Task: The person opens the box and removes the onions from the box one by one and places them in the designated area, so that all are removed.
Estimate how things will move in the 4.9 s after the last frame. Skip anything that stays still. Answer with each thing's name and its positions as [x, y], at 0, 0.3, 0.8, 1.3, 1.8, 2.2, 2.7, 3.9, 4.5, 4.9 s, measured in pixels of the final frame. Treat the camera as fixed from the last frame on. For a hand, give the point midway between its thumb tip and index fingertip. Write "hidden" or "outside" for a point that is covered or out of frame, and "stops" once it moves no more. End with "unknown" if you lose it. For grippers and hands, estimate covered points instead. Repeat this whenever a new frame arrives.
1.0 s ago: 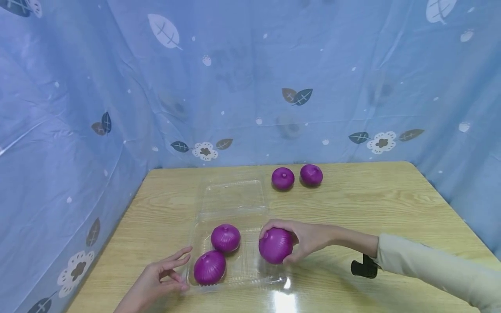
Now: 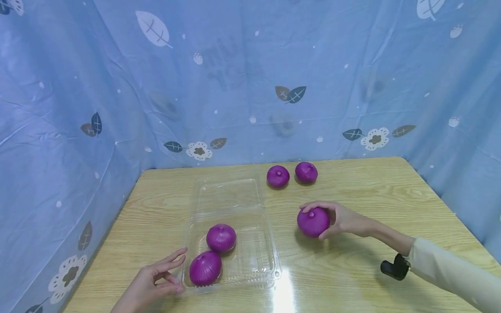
purple onion: [313, 222] [328, 206] [338, 185] [333, 173] stops
right hand: [314, 226] [328, 210] [338, 186] [335, 174] [335, 172] [336, 172] [336, 173] [331, 153] [294, 187] [264, 216]

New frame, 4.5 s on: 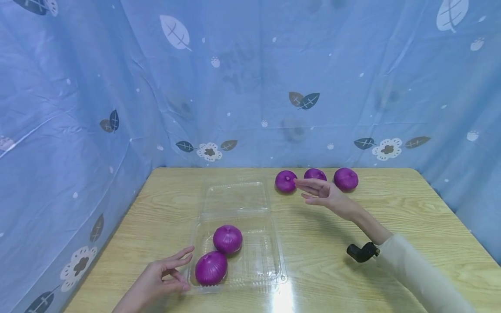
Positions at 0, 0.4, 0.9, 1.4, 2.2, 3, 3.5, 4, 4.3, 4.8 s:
purple onion: [228, 239] [228, 239] [228, 239] [228, 239] [234, 243] [247, 224] [282, 213] [300, 214] [299, 213] [294, 205]
right hand: [303, 192] [273, 220] [238, 226] [227, 235] [230, 249] [241, 232] [276, 217] [297, 217] [298, 216] [292, 207]

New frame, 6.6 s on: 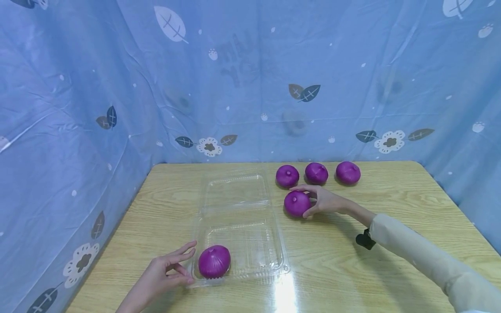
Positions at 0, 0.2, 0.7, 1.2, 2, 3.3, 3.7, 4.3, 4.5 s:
right hand: [299, 204] [300, 204] [302, 203] [301, 199] [300, 198] [226, 227] [220, 242] [213, 260] [215, 260]

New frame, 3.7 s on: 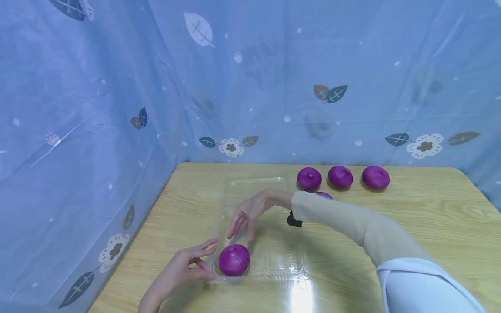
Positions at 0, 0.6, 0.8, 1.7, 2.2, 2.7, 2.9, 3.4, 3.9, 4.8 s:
purple onion: [234, 260] [235, 260] [238, 257] [281, 243] [324, 249] [334, 238] [332, 239] [332, 225] [345, 224] [364, 217]
right hand: [240, 242] [233, 259] [235, 259] [279, 246] [323, 247] [336, 235] [336, 234] [337, 226] [344, 225] [364, 217]

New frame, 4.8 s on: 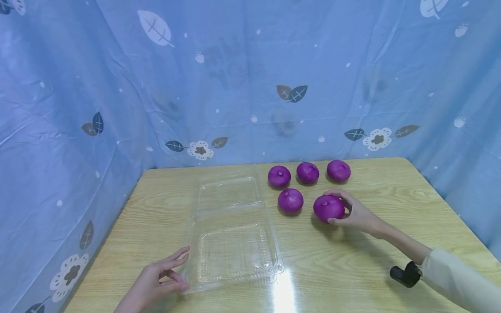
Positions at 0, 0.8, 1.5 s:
purple onion: [329, 209] [330, 194] hidden
right hand: [329, 208] [332, 194] unknown

